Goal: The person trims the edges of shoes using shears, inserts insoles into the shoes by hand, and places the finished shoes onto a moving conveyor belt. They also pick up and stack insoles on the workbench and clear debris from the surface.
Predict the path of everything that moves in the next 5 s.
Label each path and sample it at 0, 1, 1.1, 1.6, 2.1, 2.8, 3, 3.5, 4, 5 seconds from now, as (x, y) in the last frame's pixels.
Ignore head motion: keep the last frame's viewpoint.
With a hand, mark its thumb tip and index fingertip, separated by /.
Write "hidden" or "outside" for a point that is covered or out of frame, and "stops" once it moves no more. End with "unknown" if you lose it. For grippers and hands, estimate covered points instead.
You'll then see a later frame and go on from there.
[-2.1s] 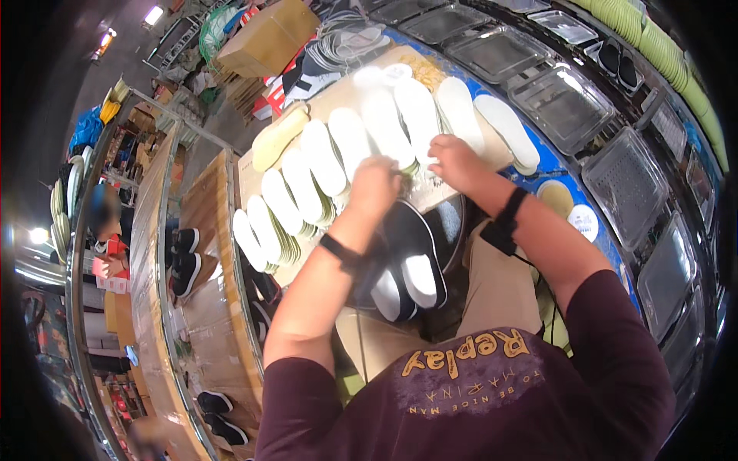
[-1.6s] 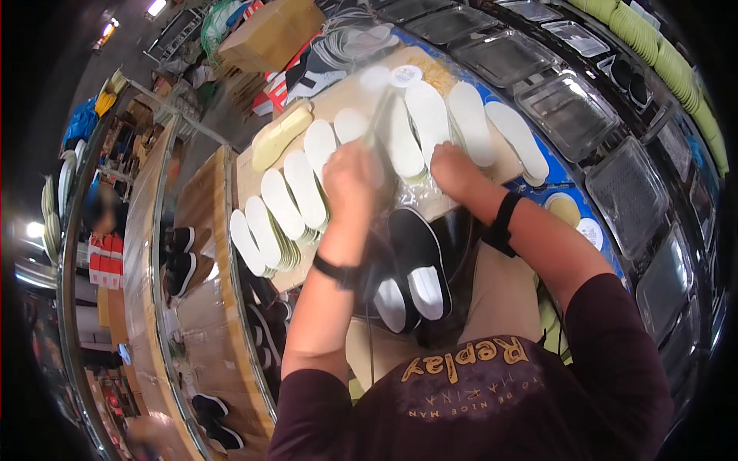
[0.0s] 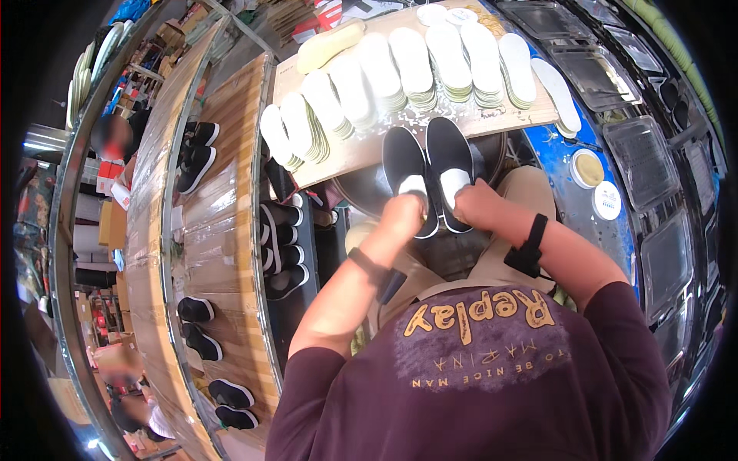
pair of black slip-on shoes: (429, 173) (194, 190) stops
stack of white and green insoles: hidden hidden hidden (312, 436) (314, 442) (314, 438) (313, 436) (335, 430) (351, 239) (395, 168)
left hand: (416, 212)/(417, 211) (203, 209)/(198, 204) (220, 203)/(216, 197) (366, 330)/(365, 327) (321, 411)/(306, 415) (325, 430)/(319, 459) (325, 428)/(318, 456) (374, 428)/(363, 452) (375, 293)/(313, 275) (403, 215)/(359, 175)
right hand: (459, 214)/(466, 214) (517, 221)/(516, 217) (518, 220)/(517, 216) (463, 212)/(461, 208) (411, 230)/(408, 225) (426, 233)/(423, 229) (441, 230)/(438, 226) (449, 232)/(445, 228) (481, 223)/(478, 219) (419, 183)/(423, 184)

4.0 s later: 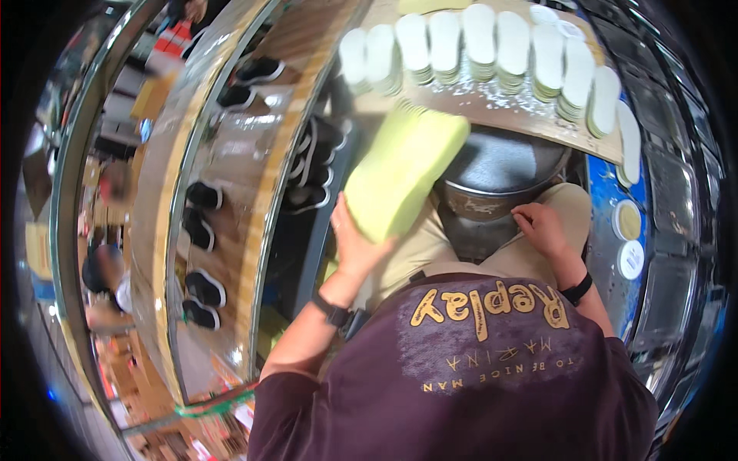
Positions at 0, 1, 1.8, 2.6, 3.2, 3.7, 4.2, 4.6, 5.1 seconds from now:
stack of white and green insoles: (401, 171) (469, 127) (491, 163) (459, 149) (454, 143) (451, 141) (456, 165) (442, 139) (534, 90)
stack of white and green insoles: hidden hidden hidden (486, 158) (497, 159) (499, 155) (498, 164) (494, 155) (599, 146)
left hand: (394, 237)/(342, 195) (451, 176)/(427, 120) (435, 211)/(451, 143) (447, 152)/(440, 142) (446, 165)/(445, 149) (439, 174)/(437, 143) (432, 209)/(434, 181) (438, 169)/(440, 166) (510, 147)/(507, 129)
right hand: (520, 218)/(518, 213) (480, 153)/(483, 156) (624, 83)/(629, 74) (477, 189)/(504, 161) (501, 186)/(514, 165) (508, 157)/(524, 130) (476, 132)/(488, 112) (502, 168)/(531, 162) (595, 200)/(608, 181)

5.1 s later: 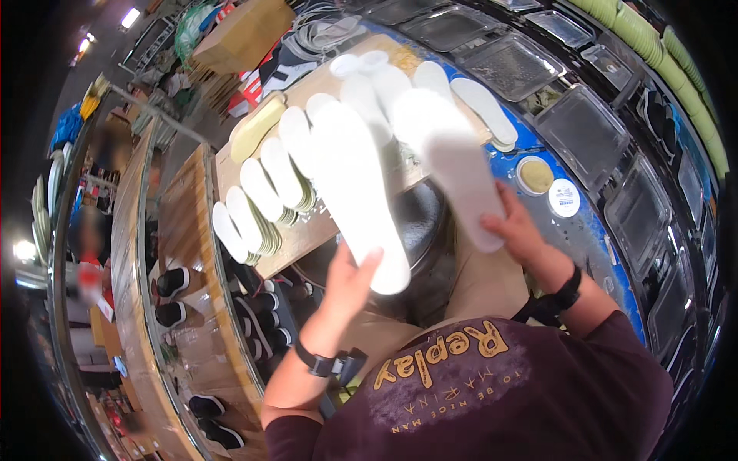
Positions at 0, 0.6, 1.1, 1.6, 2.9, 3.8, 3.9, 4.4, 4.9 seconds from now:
pair of black slip-on shoes: hidden hidden hidden hidden hidden (679, 335) (675, 324) (683, 302) (460, 236)
stack of white and green insoles: (357, 194) (434, 70) (435, 88) (444, 91) (438, 93) stops
stack of white and green insoles: (453, 165) (487, 101) (476, 105) (475, 107) (486, 104) stops
left hand: (379, 250)/(369, 230) (430, 93)/(431, 99) (434, 107)/(430, 117) (450, 124)/(446, 126) (391, 297)/(385, 282) (368, 293)/(365, 276) (364, 293)/(360, 276) (371, 292)/(367, 280) (388, 296)/(388, 293)
right hand: (483, 217)/(484, 182) (514, 118)/(509, 115) (497, 115)/(495, 117) (497, 121)/(504, 118) (489, 135)/(492, 118) (670, 360)/(672, 355) (665, 360)/(668, 356) (681, 300)/(686, 308) (518, 267)/(523, 250)

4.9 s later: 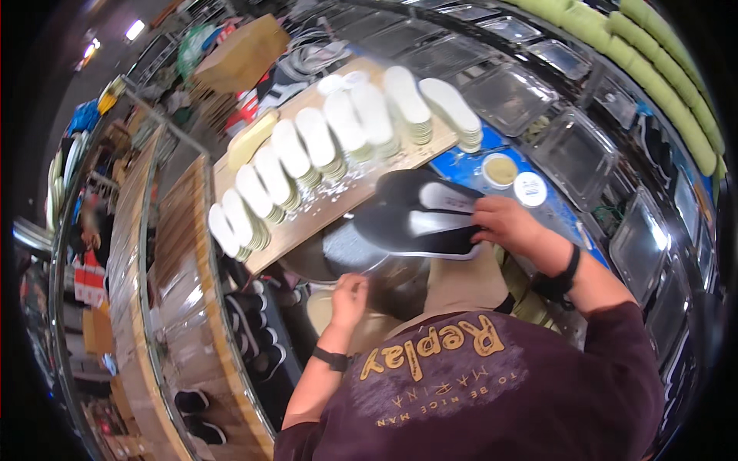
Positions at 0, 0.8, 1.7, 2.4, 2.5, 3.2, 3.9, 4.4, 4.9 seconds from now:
pair of black slip-on shoes: (421, 216) (352, 242) (327, 274) (328, 290) (330, 291) (304, 279) (337, 250) (230, 336) hidden
black-handled shears: (571, 286) (571, 286) (542, 262) (409, 267) (405, 265) (390, 278) (419, 259) (402, 264) (381, 283)
left hand: (364, 284)/(364, 281) (358, 239)/(349, 248) (315, 292)/(308, 283) (310, 311)/(304, 301) (311, 313)/(307, 303) (310, 276)/(319, 270) (368, 276)/(356, 270) (281, 350)/(265, 358) (212, 460)/outside
right hand: (478, 242)/(480, 224) (576, 274)/(580, 262) (556, 273)/(554, 259) (409, 283)/(426, 261) (407, 282)/(424, 261) (398, 296)/(412, 272) (426, 272)/(440, 254) (413, 272)/(422, 255) (393, 285)/(401, 264)

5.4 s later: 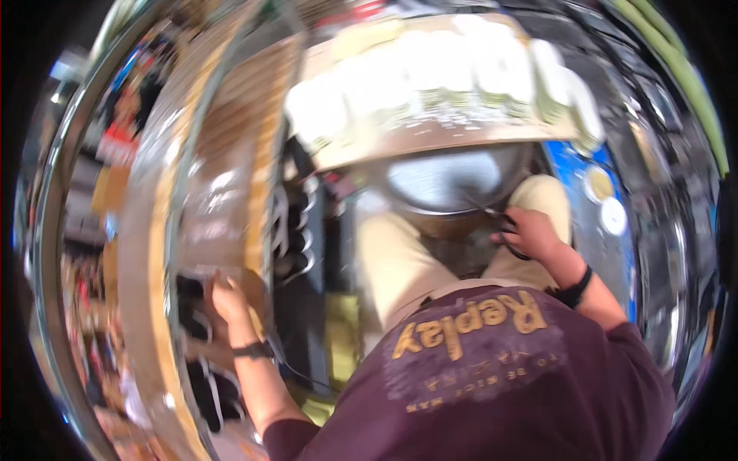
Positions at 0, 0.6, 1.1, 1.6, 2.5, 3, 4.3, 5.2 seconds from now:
pair of black slip-on shoes: hidden (659, 399) (652, 402) (647, 397) (470, 165) (452, 173) (405, 191) (436, 173)
black-handled shears: (502, 225) (642, 275) (640, 414) (617, 381) (454, 220) (510, 191) (579, 243) hidden
white insole with green underside: hidden hidden hidden hidden (312, 106) (312, 106) (312, 106) (294, 104)
left hand: (228, 278)/(218, 274) (424, 224)/(427, 210) (404, 212)/(403, 200) (407, 214)/(406, 207) (424, 205)/(421, 204) (436, 184)/(430, 186) (398, 197)/(408, 195) (311, 148)/(302, 135)
right hand: (496, 239)/(515, 225) (642, 289)/(643, 284) (640, 419)/(640, 418) (629, 417)/(634, 418) (469, 221)/(469, 211) (507, 210)/(516, 194) (583, 263)/(591, 253) (379, 137)/(376, 135)

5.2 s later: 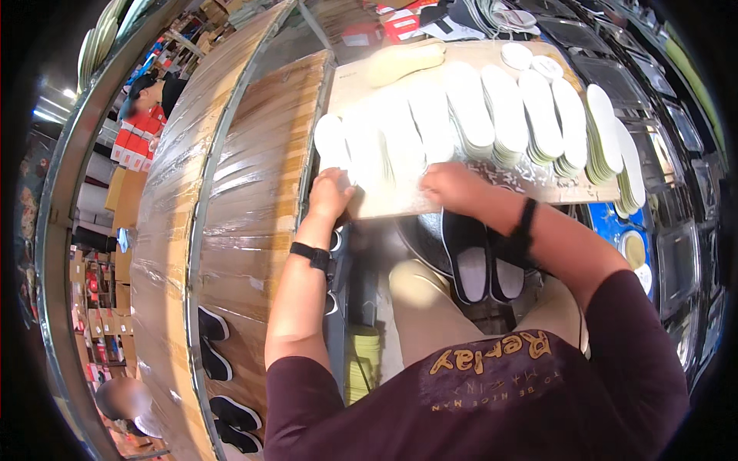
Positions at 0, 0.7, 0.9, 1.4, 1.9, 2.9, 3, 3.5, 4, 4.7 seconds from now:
pair of black slip-on shoes: (482, 254) (482, 254) (482, 254) (482, 254) (482, 254) (482, 254) (482, 254) (492, 245) (480, 238) (487, 238)
white insole with green underside: (332, 145) (318, 141) (311, 170) (475, 323) (517, 322) (500, 281) (493, 277) (500, 288) (477, 288) hidden
white insole with green underside: (366, 144) (361, 138) (388, 138) (544, 282) (522, 286) (512, 255) (511, 255) (515, 280) stops
left hand: (348, 191)/(338, 174) (314, 173)/(313, 169) (289, 223)/(290, 213) (437, 310)/(432, 311) (480, 341)/(484, 335) (480, 289)/(483, 285) (476, 284)/(475, 280) (482, 289)/(483, 279) (458, 261)/(443, 251) (458, 251)/(451, 252)
right hand: (429, 195)/(425, 191) (378, 172)/(380, 170) (435, 148)/(432, 143) (571, 277)/(567, 269) (521, 319)/(524, 314) (500, 279)/(504, 279) (498, 278)/(502, 279) (497, 260)/(500, 258) (480, 309)/(491, 287) (464, 270)/(468, 266)

